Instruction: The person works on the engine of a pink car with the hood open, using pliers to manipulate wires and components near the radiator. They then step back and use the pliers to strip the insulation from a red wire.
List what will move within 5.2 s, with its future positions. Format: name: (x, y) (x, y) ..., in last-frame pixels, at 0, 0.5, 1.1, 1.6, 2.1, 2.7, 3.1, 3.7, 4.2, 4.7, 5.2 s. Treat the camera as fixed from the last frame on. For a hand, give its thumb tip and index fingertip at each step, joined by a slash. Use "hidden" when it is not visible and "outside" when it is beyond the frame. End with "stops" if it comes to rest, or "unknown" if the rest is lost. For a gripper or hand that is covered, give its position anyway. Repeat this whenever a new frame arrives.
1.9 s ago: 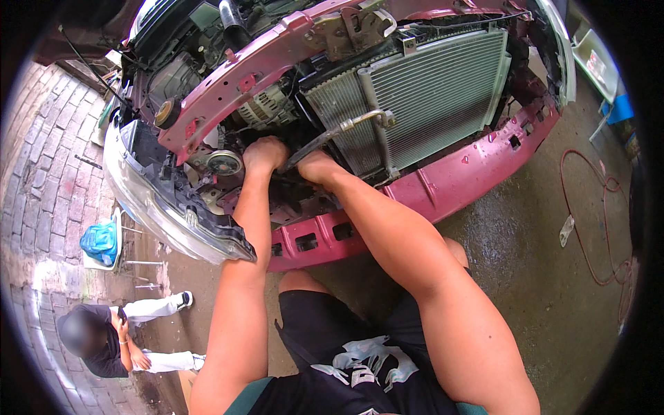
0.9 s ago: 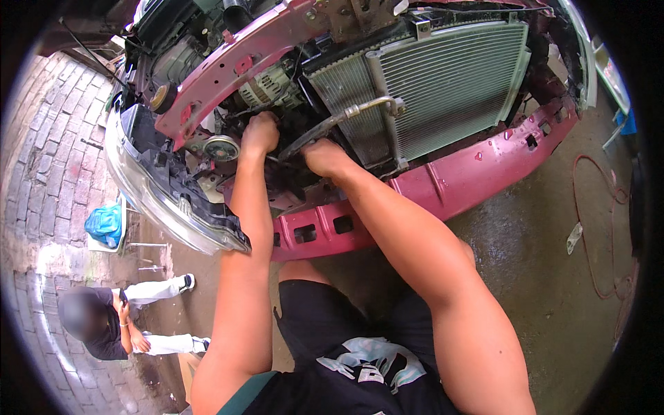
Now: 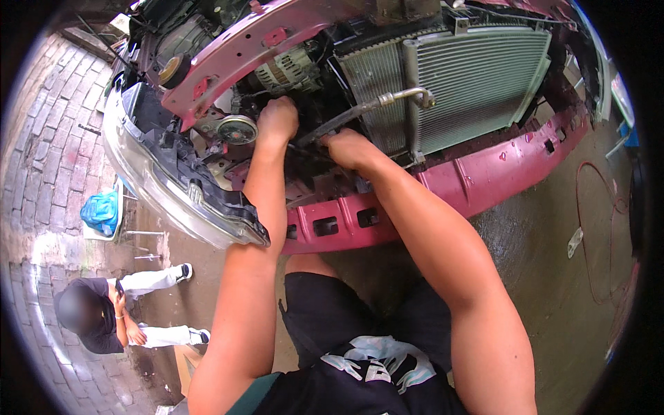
wire stripper pliers with grey handles: hidden hidden hidden hidden hidden hidden hidden hidden (346, 160) (333, 159) (329, 170)
left hand: (287, 111)/(285, 109) (294, 111)/(291, 107) (289, 112)/(288, 108) (289, 111)/(285, 108) (287, 110)/(285, 107) (288, 109)/(284, 107) (304, 118)/(298, 109) (305, 117)/(299, 116) (308, 117)/(302, 114) (309, 120)/(301, 117) (308, 126)/(293, 120)
right hand: (327, 145)/(321, 146) (323, 141)/(331, 143) (322, 143)/(316, 138) (325, 147)/(324, 141) (324, 145)/(330, 137) (322, 148)/(325, 142) (322, 139)/(321, 140) (325, 142)/(320, 144) (318, 136)/(319, 143) (319, 139)/(312, 145) (312, 131)/(309, 138)

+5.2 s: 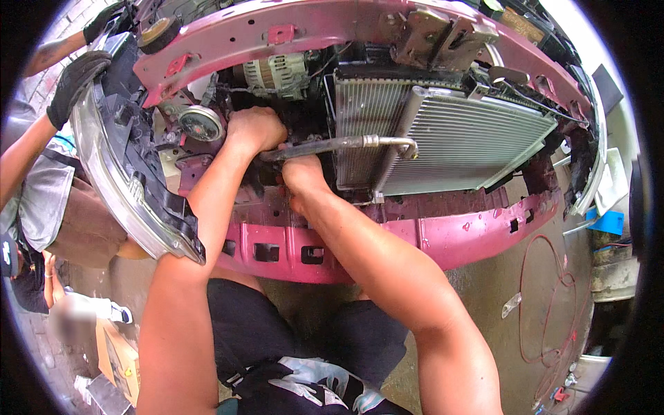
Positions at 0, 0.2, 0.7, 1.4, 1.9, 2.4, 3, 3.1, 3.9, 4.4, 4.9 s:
wire stripper pliers with grey handles: (285, 185) (288, 178) (285, 172) (360, 340) (461, 242) (464, 226) (459, 221) stops
left hand: (279, 134)/(265, 122) (279, 130)/(265, 120) (260, 116)/(265, 109) (270, 119)/(272, 114) (272, 114)/(275, 109) (279, 117)/(280, 112) (272, 110)/(274, 105) (274, 110)/(275, 105) (265, 109)/(271, 108) (264, 112)/(271, 108) (275, 113)/(281, 107)
right hand: (282, 141)/(276, 148) (296, 137)/(288, 144) (297, 138)/(287, 147) (361, 380)/(367, 336) (462, 288)/(491, 239) (459, 268)/(491, 220) (282, 135)/(288, 135) (283, 131)/(289, 131) (281, 130)/(280, 126) (288, 129)/(282, 121) (289, 132)/(289, 124)

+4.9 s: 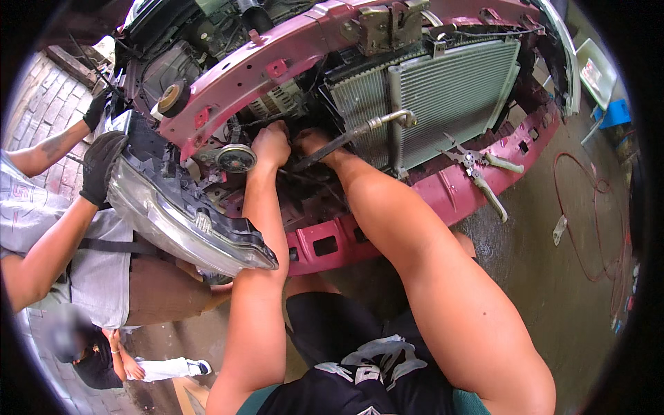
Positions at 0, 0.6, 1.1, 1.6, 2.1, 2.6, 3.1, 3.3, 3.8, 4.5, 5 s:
right hand: (298, 151)/(296, 144) (296, 149)/(291, 137) (300, 149)/(290, 140) (295, 150)/(292, 145) (295, 153)/(292, 133) (297, 146)/(293, 141) (299, 141)/(297, 134) (300, 147)/(291, 132) (299, 146)/(295, 141) (306, 157)/(310, 154) (300, 163)/(298, 160)

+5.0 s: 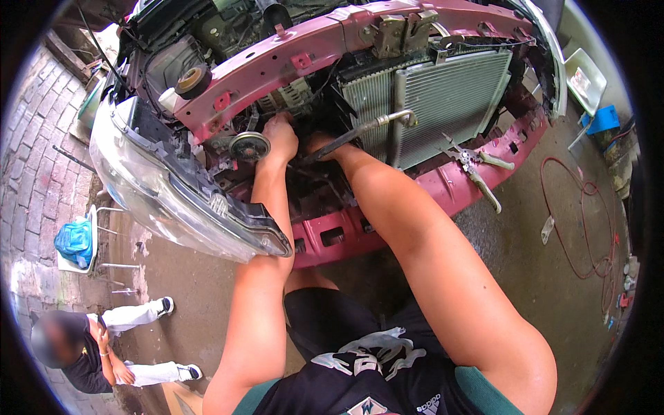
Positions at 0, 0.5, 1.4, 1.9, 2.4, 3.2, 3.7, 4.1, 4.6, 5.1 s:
left hand: (284, 129)/(288, 118) (300, 117)/(300, 116) (293, 120)/(301, 117) (302, 115)/(305, 114) (305, 116)/(307, 114) (309, 119)/(310, 116) (301, 114)/(304, 112) (302, 116)/(305, 114) stops
right hand: (308, 157)/(306, 153) (319, 119)/(316, 108) (317, 101)/(313, 102) (317, 100)/(314, 96) (315, 99)/(313, 96) (318, 96)/(314, 96) (316, 99)/(307, 95) (319, 105)/(306, 106) (318, 108)/(309, 107) (317, 110)/(311, 110)

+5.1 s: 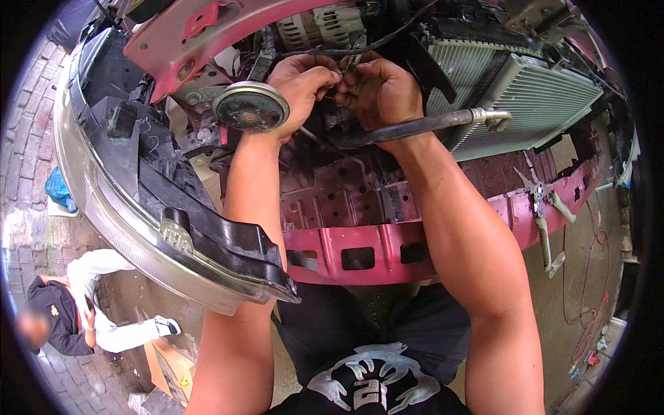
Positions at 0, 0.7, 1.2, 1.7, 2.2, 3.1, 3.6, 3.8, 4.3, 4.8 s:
left hand: (335, 74)/(341, 75) (339, 72)/(344, 68) (334, 69)/(338, 65) (332, 76)/(341, 80) (316, 66)/(329, 60) (325, 78)/(326, 72) (319, 81)/(325, 78) (351, 91)/(351, 89) (314, 84)/(318, 80) (323, 90)/(325, 82)
right hand: (361, 65)/(353, 64) (360, 55)/(350, 52) (362, 55)/(349, 63) (357, 53)/(344, 60) (354, 58)/(353, 44) (359, 44)/(355, 43) (335, 73)/(347, 62) (362, 86)/(370, 82) (361, 90)/(367, 86) (354, 89)/(360, 82)

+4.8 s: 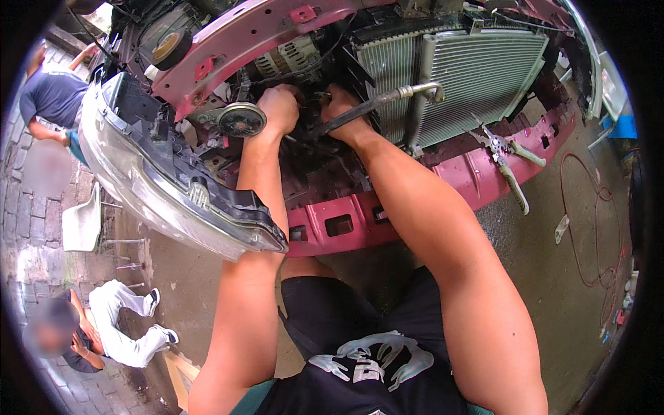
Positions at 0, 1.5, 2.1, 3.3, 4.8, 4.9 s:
wire stripper pliers with grey handles: (496, 145) (454, 181) (353, 138) (336, 141) hidden (339, 136)
left hand: (297, 105)/(298, 98) (287, 101)/(289, 100) (296, 96)/(297, 95) (301, 105)/(299, 102) (286, 119)/(287, 117) (295, 163)/(291, 157)
right hand: (322, 99)/(327, 93) (470, 216)/(469, 178) (355, 123)/(346, 138) (333, 134)/(325, 138) (326, 143)/(331, 136) (340, 144)/(350, 128)

